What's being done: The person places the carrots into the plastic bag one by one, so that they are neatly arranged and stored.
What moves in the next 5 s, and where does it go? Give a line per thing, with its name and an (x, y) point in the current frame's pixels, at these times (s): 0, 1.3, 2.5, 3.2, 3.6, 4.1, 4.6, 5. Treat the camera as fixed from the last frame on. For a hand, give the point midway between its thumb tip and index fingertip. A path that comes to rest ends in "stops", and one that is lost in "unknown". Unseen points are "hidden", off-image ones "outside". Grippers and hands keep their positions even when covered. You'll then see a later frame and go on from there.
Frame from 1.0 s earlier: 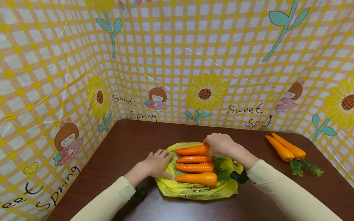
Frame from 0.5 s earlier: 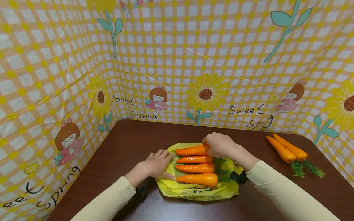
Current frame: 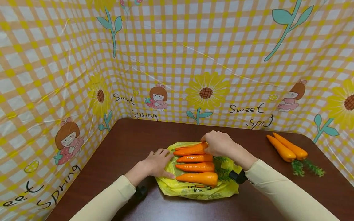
right hand: (211, 146) (217, 140) (253, 129) (271, 129) (280, 133) (286, 140) (277, 138) (253, 133)

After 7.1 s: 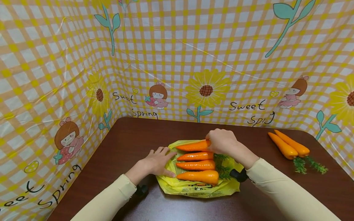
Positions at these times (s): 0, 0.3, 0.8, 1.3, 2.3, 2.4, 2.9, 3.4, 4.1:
right hand: (215, 145) (219, 146) (218, 145) (217, 142) (243, 128) (246, 128) (264, 127) (281, 130) (292, 140)

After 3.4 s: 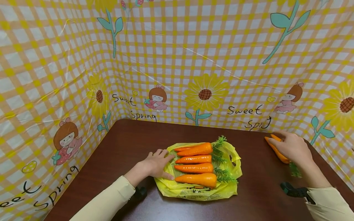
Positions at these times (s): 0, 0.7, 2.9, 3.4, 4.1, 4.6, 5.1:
orange carrot with green leaves: (278, 151) (278, 151) hidden (277, 151) (269, 144) (257, 136) (245, 133)
right hand: (278, 134) (288, 144) unknown

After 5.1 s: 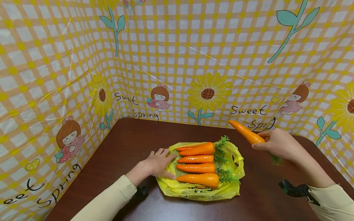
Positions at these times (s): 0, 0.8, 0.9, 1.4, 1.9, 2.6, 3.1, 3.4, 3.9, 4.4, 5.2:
orange carrot with green leaves: (248, 134) (225, 140) (221, 141) (208, 148) (203, 156) (201, 160) stops
right hand: (261, 141) (240, 145) (238, 146) (227, 150) (221, 156) (220, 159) (219, 156) (218, 156) (219, 153) (226, 148) (246, 138)

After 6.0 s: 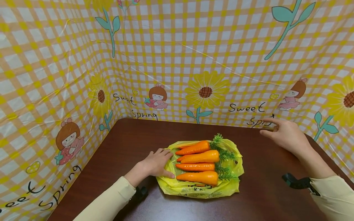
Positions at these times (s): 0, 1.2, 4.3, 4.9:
orange carrot with green leaves: (291, 145) (291, 145) hidden (260, 131)
right hand: (267, 125) (292, 132) unknown

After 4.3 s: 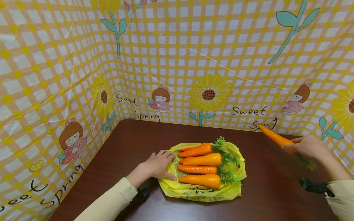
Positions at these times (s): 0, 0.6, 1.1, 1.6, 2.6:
orange carrot with green leaves: hidden (263, 135) (251, 137) (234, 144) (202, 167)

